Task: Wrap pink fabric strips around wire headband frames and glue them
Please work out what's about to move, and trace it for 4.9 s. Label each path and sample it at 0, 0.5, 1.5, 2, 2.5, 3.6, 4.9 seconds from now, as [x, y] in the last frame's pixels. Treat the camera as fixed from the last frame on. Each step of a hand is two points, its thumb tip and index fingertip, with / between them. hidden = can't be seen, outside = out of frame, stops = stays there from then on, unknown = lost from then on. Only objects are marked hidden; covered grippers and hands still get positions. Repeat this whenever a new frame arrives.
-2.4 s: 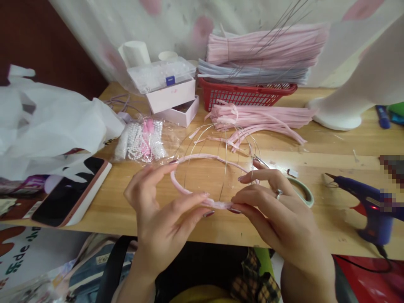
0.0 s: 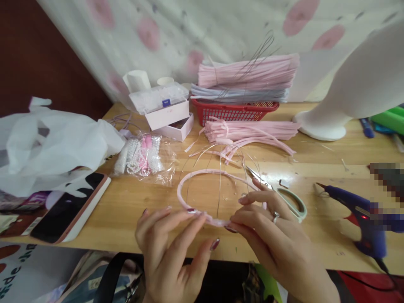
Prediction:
pink-wrapped ring with wire frame: [218, 190] [215, 194] [219, 187] [220, 185] hidden [204, 191] [205, 190]
long pink fabric strip: hidden hidden hidden hidden hidden [262, 270] [239, 288]
left hand: [200, 230]/[204, 217] [196, 223]/[206, 225] unknown
right hand: [235, 220]/[231, 224] [233, 224]/[228, 233] [238, 222]/[230, 223] [235, 231]/[228, 228] [254, 132]/[254, 130] [284, 284]/[280, 289] [234, 284]/[232, 271]

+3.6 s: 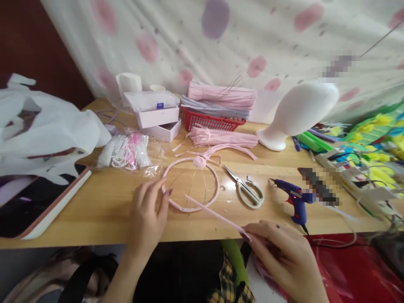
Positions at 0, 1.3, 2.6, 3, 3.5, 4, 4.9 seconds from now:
pink-wrapped ring with wire frame: [191, 183] [192, 182] [192, 182] [192, 182] [192, 182] [192, 186] [204, 176]
long pink fabric strip: [237, 227] [221, 245] [223, 221] [222, 222] [225, 222] [226, 218] [231, 192]
left hand: [171, 192]/[171, 183] [186, 220]/[177, 233] [182, 219]/[191, 215] [182, 211]/[183, 200] [184, 211]/[184, 211] [186, 212]/[186, 214] [200, 194]/[195, 191]
right hand: [250, 231]/[248, 235] [217, 244]/[215, 239] [205, 224]/[194, 225] [198, 218]/[200, 228] [202, 220]/[199, 227] [204, 215]/[209, 227] [230, 177]/[240, 199]

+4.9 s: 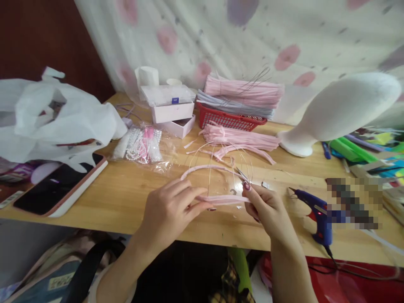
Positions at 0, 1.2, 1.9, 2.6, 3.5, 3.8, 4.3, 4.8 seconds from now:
pink-wrapped ring with wire frame: [215, 178] [221, 180] [227, 179] [227, 174] [227, 176] [227, 180] stops
long pink fabric strip: [243, 199] [264, 203] [263, 209] [260, 201] [254, 203] [251, 208] stops
left hand: [208, 198]/[204, 194] [217, 197]/[226, 201] [223, 199]/[226, 199] [225, 191]/[226, 188] [218, 188]/[228, 192] [219, 196]/[225, 198] [216, 193]/[224, 196] [215, 194]/[221, 198]
right hand: [244, 182]/[253, 207] [261, 188]/[255, 179] [248, 204]/[239, 202] [249, 198]/[240, 197] [246, 194]/[238, 197] [248, 196]/[236, 201] [249, 194]/[232, 199] [247, 198]/[231, 203]

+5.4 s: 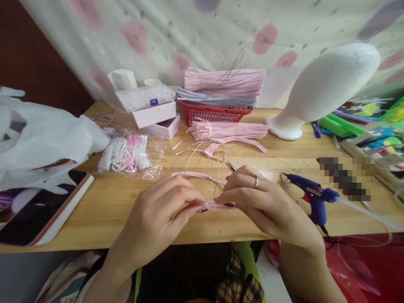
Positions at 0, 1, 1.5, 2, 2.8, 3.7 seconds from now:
long pink fabric strip: [232, 209] [246, 205] [248, 237] [238, 233] [227, 237] [230, 232]
left hand: [199, 201]/[202, 205] [201, 206]/[207, 205] [197, 207]/[201, 211] [190, 218]/[199, 220] [196, 231]/[194, 234] [191, 226]/[196, 229]
right hand: [233, 197]/[217, 205] [232, 199]/[234, 209] [243, 222]/[233, 239] [222, 228]/[220, 230] [219, 233]/[226, 249] [219, 230]/[224, 236]

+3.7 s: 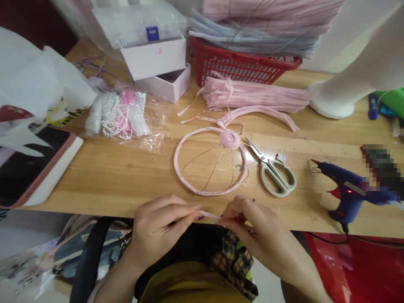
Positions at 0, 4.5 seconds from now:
long pink fabric strip: [240, 224] [189, 274]
blue hot glue gun: [348, 187] [310, 283]
left hand: [193, 209]/[199, 215] [204, 199]/[204, 212]

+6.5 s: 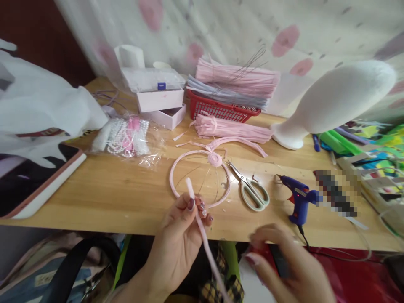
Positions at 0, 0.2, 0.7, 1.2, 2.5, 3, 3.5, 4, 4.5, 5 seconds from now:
long pink fabric strip: [206, 244] [204, 229] [211, 232] [220, 225] [220, 213] [223, 211] stops
left hand: [204, 203]/[195, 203] [192, 203]/[188, 201] [205, 222]/[203, 219] [163, 198]/[173, 188] [184, 198]/[184, 193] stops
right hand: [252, 254]/[260, 253] [205, 238]/[211, 216] [214, 225]/[208, 224] [216, 215]/[211, 220] [214, 209]/[211, 214] [214, 208]/[210, 213] [216, 208]/[214, 208] [215, 206]/[213, 208] stops

